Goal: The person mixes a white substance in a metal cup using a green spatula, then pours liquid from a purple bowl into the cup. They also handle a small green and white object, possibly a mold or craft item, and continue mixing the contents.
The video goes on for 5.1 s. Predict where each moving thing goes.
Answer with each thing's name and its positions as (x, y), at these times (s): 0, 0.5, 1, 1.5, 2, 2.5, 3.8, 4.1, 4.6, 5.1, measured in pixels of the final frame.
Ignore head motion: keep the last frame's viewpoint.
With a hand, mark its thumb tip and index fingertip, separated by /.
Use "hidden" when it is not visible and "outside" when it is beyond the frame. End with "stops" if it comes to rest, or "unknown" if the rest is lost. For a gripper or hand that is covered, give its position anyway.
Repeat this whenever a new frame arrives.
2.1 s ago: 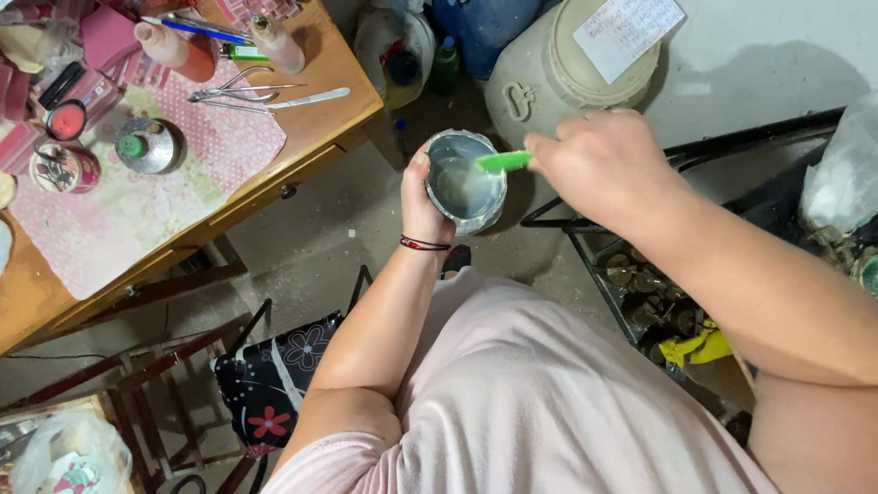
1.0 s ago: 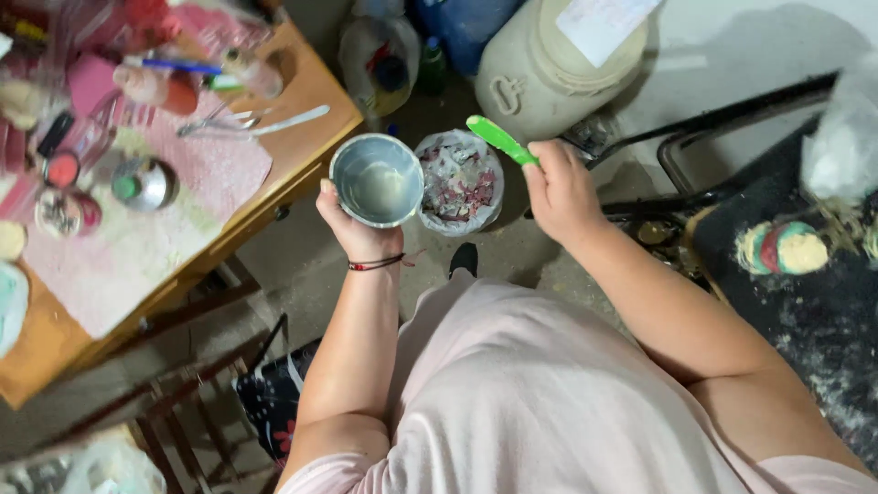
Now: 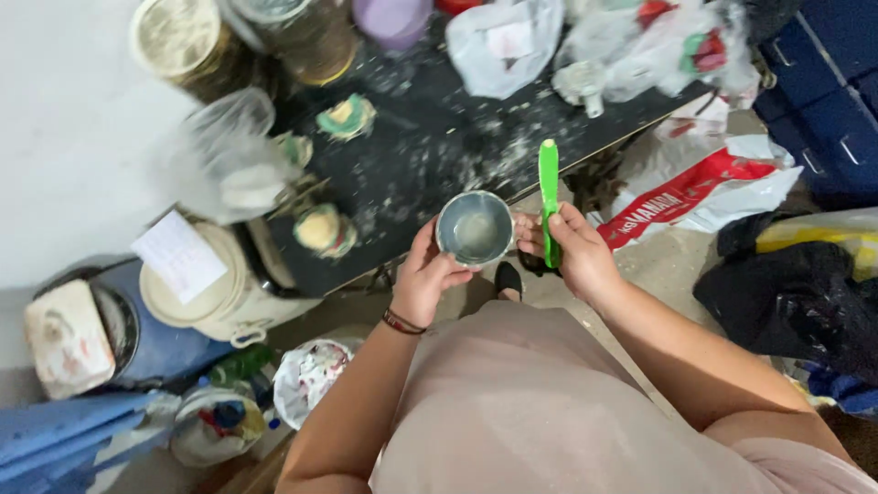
small gray mixing cup: (476, 229) (577, 146) (594, 146) stops
green spatula: (549, 200) (709, 141) (703, 147) (745, 154) (619, 125) stops
metal dental tray with white impression: (580, 85) (580, 85) (580, 85) (580, 85) (580, 85) (580, 85) (725, 92) (684, 43) (607, 43) (574, 50)
green dental cast: hidden hidden hidden hidden hidden hidden (648, 149) (611, 107) (547, 107) (526, 107)
white plastic bag with paper note: (503, 44) (503, 44) (503, 44) (503, 44) (503, 44) (503, 44) (602, 85) (593, 85) stops
left hand: (451, 254)/(436, 217) (521, 186)/(507, 153) (530, 180)/(525, 151) (503, 190)/(500, 164) (508, 207)/(508, 194) (495, 199)/(501, 193) (571, 117)/(600, 89) (605, 130)/(617, 55) (553, 118)/(579, 65) (526, 126)/(536, 72)
right hand: (554, 214)/(542, 220) (649, 187)/(635, 187) (638, 197)/(630, 193) (674, 204)/(682, 187) (575, 184)/(563, 159) (605, 177)/(605, 160) (688, 177)/(682, 168) (654, 138)/(652, 124) (594, 95)/(564, 88) (569, 74)/(527, 90)

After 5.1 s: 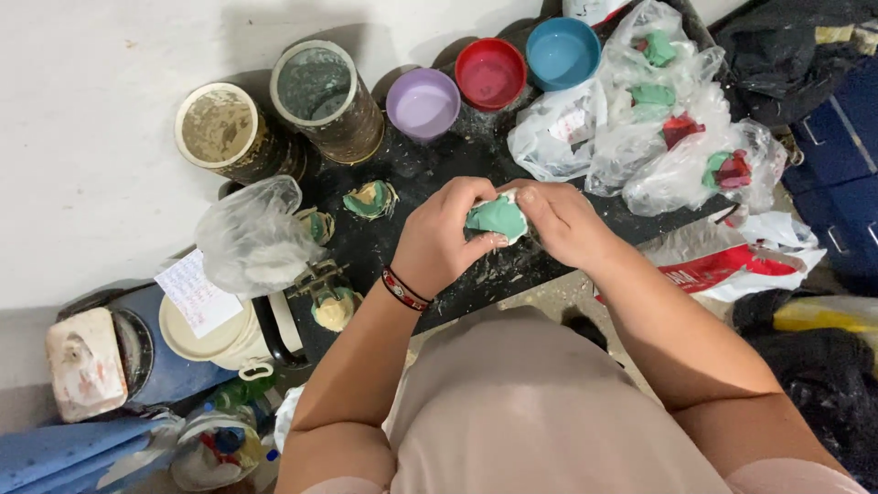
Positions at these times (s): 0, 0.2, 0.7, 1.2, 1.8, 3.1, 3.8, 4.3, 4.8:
metal dental tray with white impression: (512, 214) (512, 207) (516, 202) (517, 207) (522, 224) (529, 220) (533, 227) (533, 209) (522, 199)
green dental cast: (497, 218) (498, 214) (504, 213) (508, 218) (513, 230) (510, 227) (517, 236) (521, 224) (515, 213)
left hand: (503, 233)/(493, 189) (504, 229)/(496, 189) (512, 236)/(493, 194) (514, 240)/(494, 196) (503, 265)/(526, 196) (528, 265)/(507, 195) (517, 273)/(523, 199) (539, 248)/(528, 193) (528, 225)/(504, 169)
right hand: (523, 183)/(492, 198) (528, 176)/(516, 215) (535, 185)/(524, 221) (534, 185)/(526, 226) (535, 169)/(522, 199) (539, 217)/(517, 179) (561, 217)/(528, 185) (550, 219)/(543, 188) (546, 222)/(543, 185)

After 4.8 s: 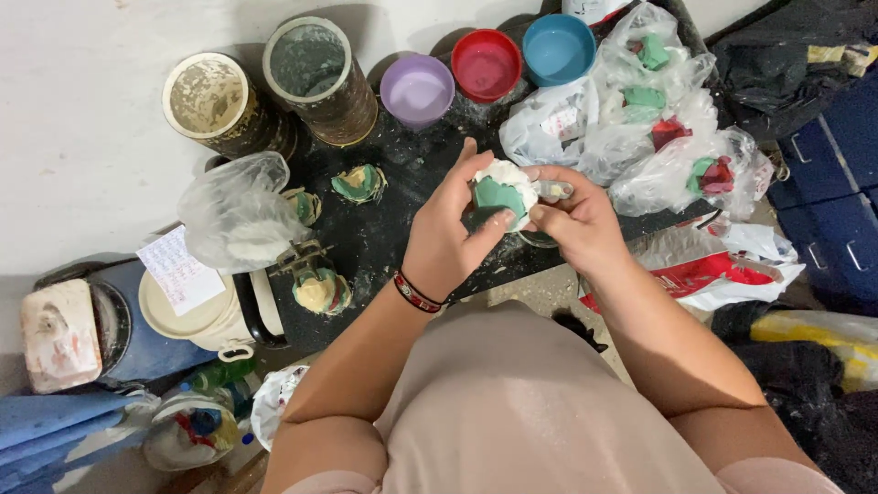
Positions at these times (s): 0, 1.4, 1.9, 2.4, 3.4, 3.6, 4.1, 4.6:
metal dental tray with white impression: (508, 189) (509, 195) (558, 189) (520, 178) (464, 167) (476, 157) (473, 149) (473, 149)
green dental cast: (498, 200) (471, 211) (454, 228) (498, 267) (426, 188) (436, 174) (437, 197) (534, 176)
left hand: (508, 211)/(487, 153) (470, 218)/(464, 171) (418, 187)/(464, 196) (523, 262)/(515, 215) (441, 184)/(443, 165) (451, 169)/(455, 155) (427, 132)/(452, 174) (485, 136)/(501, 154)
right hand: (529, 212)/(529, 176) (557, 182)/(536, 174) (598, 188)/(584, 178) (554, 185)/(543, 170) (448, 225)/(453, 191) (464, 237)/(463, 207) (514, 238)/(508, 231) (551, 169)/(558, 155)

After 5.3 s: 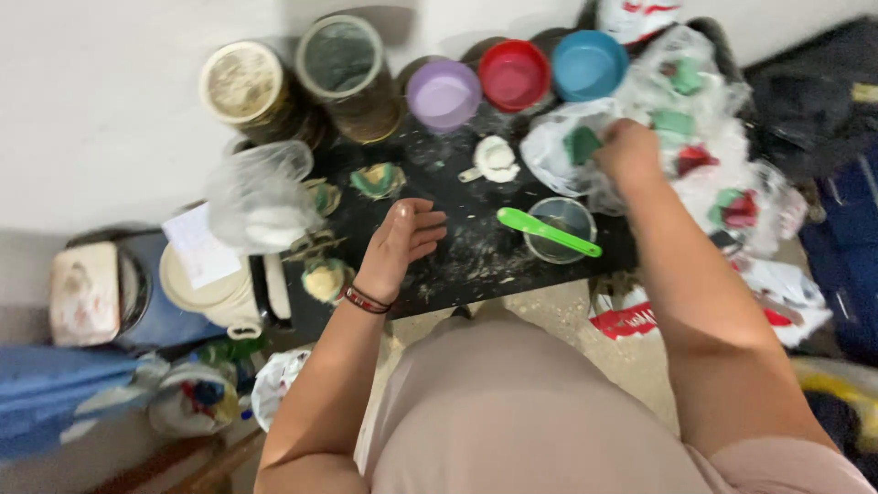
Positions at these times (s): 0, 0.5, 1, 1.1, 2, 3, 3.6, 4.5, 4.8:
green spatula: (549, 232) (519, 226) (556, 193) (581, 188) (576, 298) (565, 289) (596, 282) (662, 289) (553, 298)
brown powder canister with cream rim: (261, 95) (254, 93) (244, 86) (222, 74) (485, 267) (495, 261) (491, 256) (491, 255) (492, 264)
left hand: (402, 200)/(431, 204) (242, 125)/(212, 107) (245, 112)/(217, 112) (218, 109)/(191, 106) (482, 320)/(467, 299) (534, 309)/(522, 288) (527, 303)/(510, 281) (513, 303)/(494, 286) (528, 314)/(514, 293)
right hand: (603, 149)/(606, 143) (572, 238)/(580, 222) (600, 230)/(612, 223) (621, 232)/(634, 226) (572, 263)/(572, 248) (550, 253)/(544, 250) (592, 232)/(585, 226) (638, 246)/(629, 234) (532, 258)/(523, 251)

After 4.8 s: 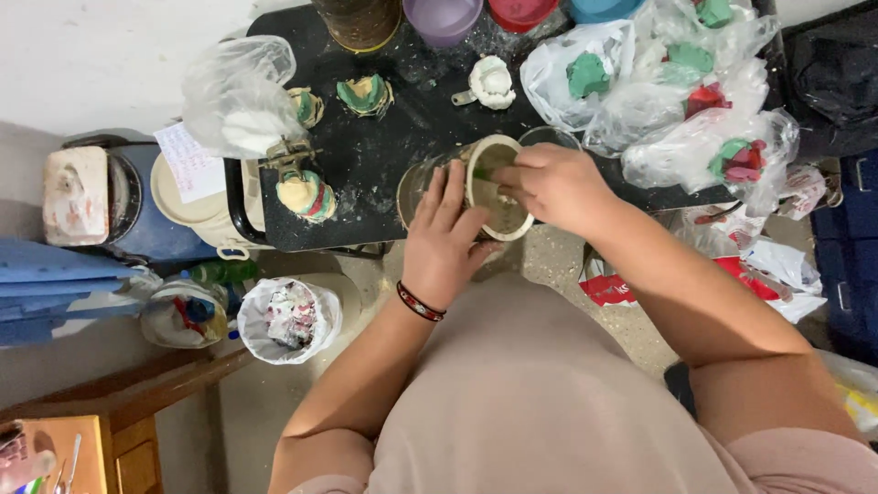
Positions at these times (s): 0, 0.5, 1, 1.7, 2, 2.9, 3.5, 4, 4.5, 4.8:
green spatula: (488, 174) (507, 210) (534, 192) (582, 165) (582, 177) (542, 202) (518, 217) (562, 180) (575, 163) (582, 168)
left hand: (498, 242)/(483, 215) (508, 244)/(497, 223) (508, 238)/(493, 213) (482, 219)/(461, 198) (483, 224)/(463, 203) (519, 243)/(502, 230) (515, 244)/(503, 227) (505, 235)/(492, 210) (485, 226)/(464, 206) (484, 227)/(462, 208)
right hand: (506, 179)/(498, 172) (519, 201)/(516, 188) (561, 182)/(557, 177) (596, 172)/(592, 161) (600, 183)/(594, 174) (510, 205)/(510, 203) (532, 208)/(526, 203) (594, 176)/(587, 171) (594, 179)/(587, 169) (603, 182)/(598, 172)

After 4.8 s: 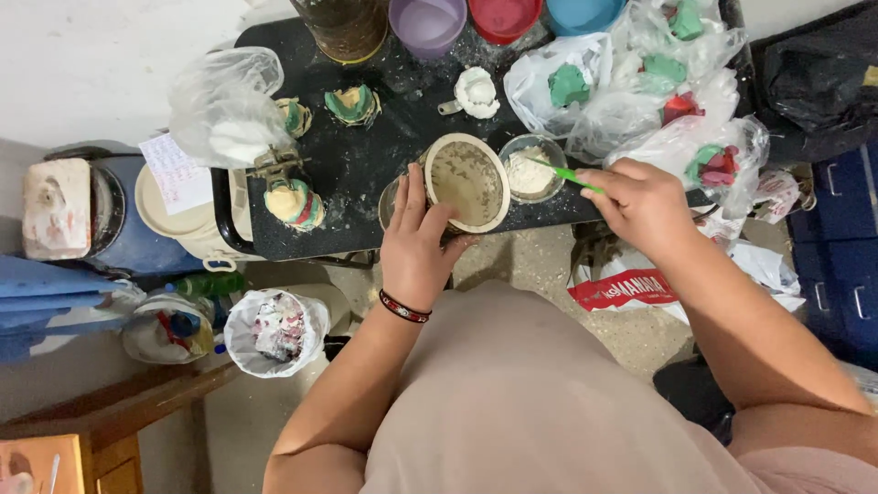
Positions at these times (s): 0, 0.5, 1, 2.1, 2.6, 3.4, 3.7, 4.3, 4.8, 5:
green spatula: (565, 174) (487, 191) (498, 219) (580, 160) (561, 175) (578, 163) stops
brown powder canister with cream rim: (454, 187) (457, 204) (459, 206) (446, 187) (440, 191) (174, 6) outside outside outside outside
left hand: (471, 233)/(450, 214) (493, 251)/(481, 230) (501, 247)/(486, 233) (462, 233)/(442, 213) (456, 238)/(433, 221) (195, 42)/(130, 27) outside (249, 35)/(217, 25) (467, 182)/(463, 125) (521, 202)/(510, 127)
right hand: (586, 188)/(581, 178) (512, 199)/(495, 188) (512, 215)/(508, 211) (606, 161)/(601, 145) (571, 178)/(566, 169) (577, 158)/(579, 142) (572, 160)/(581, 142) (568, 170)/(597, 142) (562, 166)/(561, 156) (561, 171)/(566, 156)

